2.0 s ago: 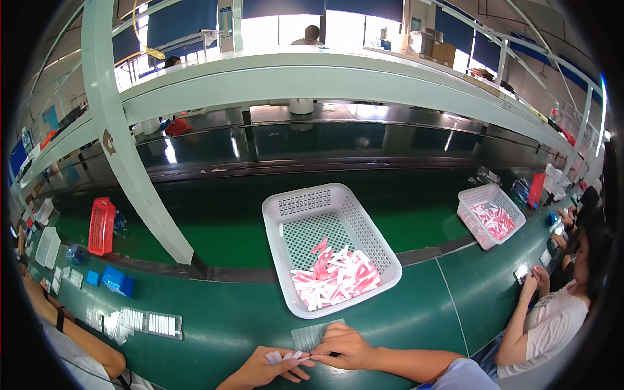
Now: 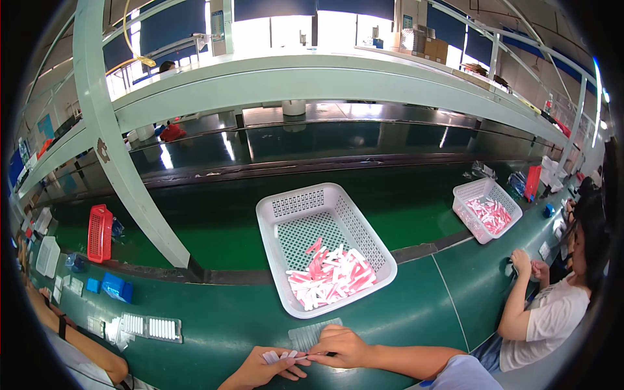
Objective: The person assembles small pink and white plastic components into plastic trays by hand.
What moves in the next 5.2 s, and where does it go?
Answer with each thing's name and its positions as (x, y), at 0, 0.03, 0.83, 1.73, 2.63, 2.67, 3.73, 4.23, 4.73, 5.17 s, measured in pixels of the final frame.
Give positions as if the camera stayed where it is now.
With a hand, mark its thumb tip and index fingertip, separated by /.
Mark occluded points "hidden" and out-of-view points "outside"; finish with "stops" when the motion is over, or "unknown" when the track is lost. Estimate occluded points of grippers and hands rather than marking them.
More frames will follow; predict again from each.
bunch of pink and white plastic pieces: (278, 357) (278, 357) (277, 355) (273, 350) hidden hidden (262, 335) (260, 338) (258, 333) (261, 332)
small pink and white plastic piece: (303, 357) (303, 357) (302, 355) (302, 352) (303, 352) (303, 352) (317, 321) (316, 331) (307, 336) (296, 337)
left hand: (296, 357)/(305, 360) (296, 357)/(304, 360) (295, 357)/(303, 359) (289, 350)/(297, 347) unknown
right hand: (312, 357)/(312, 352) (312, 357)/(312, 352) (312, 358)/(311, 352) (313, 353)/(309, 349) (313, 355)/(310, 349) (313, 355)/(310, 349) (326, 325)/(326, 320) (325, 330)/(322, 323) (307, 344)/(310, 339) (299, 345)/(294, 331)

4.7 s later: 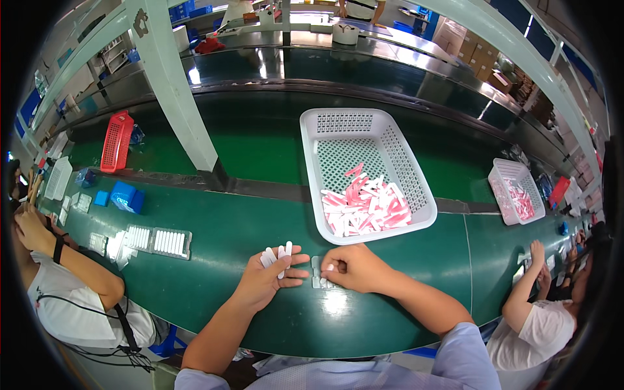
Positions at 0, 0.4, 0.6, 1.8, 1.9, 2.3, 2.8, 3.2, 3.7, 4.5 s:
bunch of pink and white plastic pieces: (276, 256) (280, 255) (283, 257) (288, 291) (287, 291) (292, 281) (299, 269) (299, 265) (299, 271) (301, 279)
left hand: (290, 256)/(298, 249) (292, 261)/(297, 256) (294, 265)/(297, 261) (306, 303)/(307, 252) (304, 302)/(305, 253) (304, 307)/(311, 257) (298, 274)/(301, 275) (291, 271)/(309, 267) (292, 282)/(312, 285) (302, 278)/(316, 287)
right hand: (326, 277)/(330, 272) (320, 277)/(317, 259) (309, 271)/(303, 250) (292, 293)/(298, 288) (293, 294)/(298, 289) (289, 292)/(289, 290) (295, 276)/(301, 269) (302, 273)/(303, 264) (303, 278)/(304, 267) (308, 276)/(298, 267)

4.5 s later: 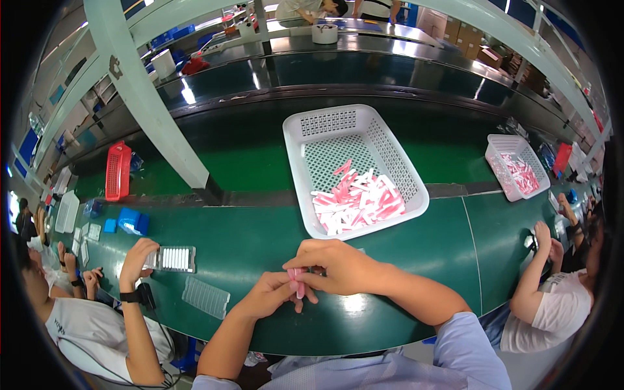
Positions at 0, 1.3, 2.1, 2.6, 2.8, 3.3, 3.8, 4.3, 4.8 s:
bunch of pink and white plastic pieces: (296, 281) (294, 266) (310, 277) (316, 279) (322, 288) (317, 277) (313, 277) (319, 285) (313, 279)
left hand: (298, 280)/(314, 287) (298, 267)/(308, 264) (311, 276)/(320, 280) (316, 280)/(325, 278) (322, 293)/(331, 290) (316, 279)/(326, 278) (315, 282)/(321, 279) (321, 291)/(328, 287) (317, 288)/(325, 279)
right hand: (302, 278)/(292, 270) (339, 295)/(327, 277) (347, 285)/(344, 270) (337, 286)/(337, 262) (339, 271)/(335, 266) (329, 267)/(330, 268) (339, 269)/(336, 270) (325, 278)/(325, 274) (345, 283)/(348, 276)

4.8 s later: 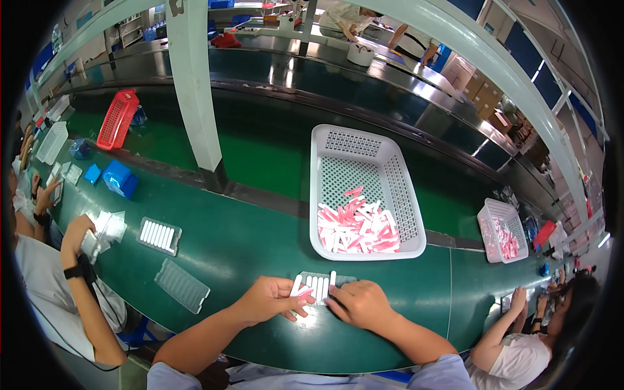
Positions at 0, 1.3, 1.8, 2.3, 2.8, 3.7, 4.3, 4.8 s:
bunch of pink and white plastic pieces: (300, 291) (306, 296) (306, 331) (311, 315) (310, 309) (302, 301) (312, 319) (309, 317)
left hand: (304, 300)/(311, 293) (305, 301)/(315, 308) (311, 333)/(306, 346) (307, 315)/(315, 330) (306, 309)/(317, 317) (303, 301)/(314, 304) (312, 322)/(319, 326) (286, 295)/(282, 294)
right hand: (330, 301)/(335, 295) (338, 293)/(342, 269) (317, 334)/(316, 328) (320, 319)/(315, 305) (328, 309)/(326, 305) (343, 300)/(345, 295) (320, 317)/(323, 317) (348, 311)/(354, 303)

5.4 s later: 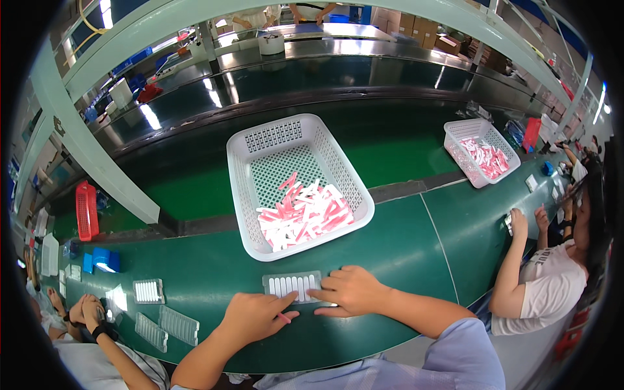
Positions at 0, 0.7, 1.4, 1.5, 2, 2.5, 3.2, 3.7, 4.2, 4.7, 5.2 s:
clear slotted plastic tray: (293, 288) (294, 286) (214, 282) (188, 281) (165, 286) stops
clear slotted plastic tray: (178, 325) (178, 325) (187, 324) (190, 325) (226, 319) (298, 287) (313, 302) (334, 278) (324, 275) (318, 270) (323, 270)
clear slotted plastic tray: (151, 331) (151, 331) (149, 331) (151, 331) (184, 330) (250, 313) (272, 312) (284, 288) (277, 286) (267, 284) (285, 283)
bunch of pink and white plastic pieces: (285, 318) (273, 306) hidden hidden hidden hidden hidden hidden hidden (247, 295) hidden
left hand: (296, 315)/(294, 297) (284, 306)/(281, 291) (178, 327)/(172, 312) (181, 330)/(174, 315) (228, 320)/(212, 303) (309, 305)/(311, 282) (272, 309)/(277, 289) (281, 283)/(293, 270) (264, 283)/(275, 269) (254, 294)/(246, 292) (299, 295)/(291, 282)
right hand: (321, 308)/(313, 293) (322, 298)/(310, 272) (242, 296)/(230, 271) (208, 293)/(197, 270) (213, 317)/(196, 290) (309, 324)/(305, 292) (311, 318)/(291, 297) (323, 293)/(313, 270) (316, 295)/(307, 269) (318, 289)/(313, 273) (316, 272)/(312, 275)

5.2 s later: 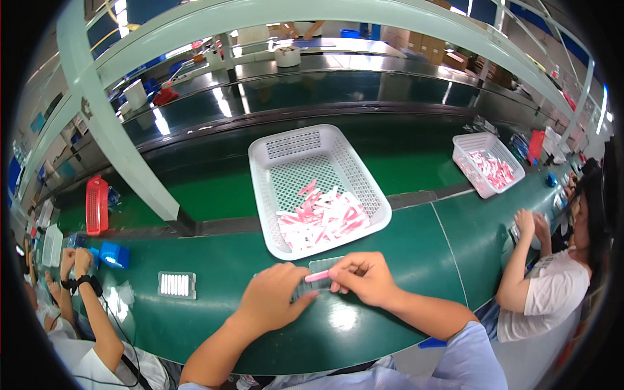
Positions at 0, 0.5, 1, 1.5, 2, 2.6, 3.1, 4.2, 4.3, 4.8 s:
large white perforated basket: (318, 190) (318, 190) (318, 190) (318, 190) (318, 190) (318, 190) (318, 190) (300, 156) (300, 145) (297, 147)
clear slotted plastic tray: (302, 284) (281, 287) (277, 288) (279, 287) (284, 288) stops
clear slotted plastic tray: hidden hidden (177, 332) (177, 332) (182, 333) (190, 316) (245, 286) (251, 277) stops
small pink and white plastic piece: (318, 276) (313, 274) (270, 284) (264, 290) stops
left hand: (314, 296)/(307, 283) (265, 309)/(261, 270) (272, 308)/(264, 272) (272, 308)/(262, 264) (185, 329)/(180, 301) (203, 294)/(198, 277) (230, 261)/(225, 242) (317, 217)/(320, 182) (299, 209)/(297, 165) (318, 237)/(315, 192)
right hand: (333, 273)/(329, 276) (324, 278)/(321, 272) (269, 282)/(267, 278) (272, 295)/(268, 278) (372, 227)/(376, 225) (456, 139)/(463, 132) (519, 157)/(512, 140) (341, 157)/(341, 149) (344, 152)/(347, 142) (340, 155)/(343, 147)

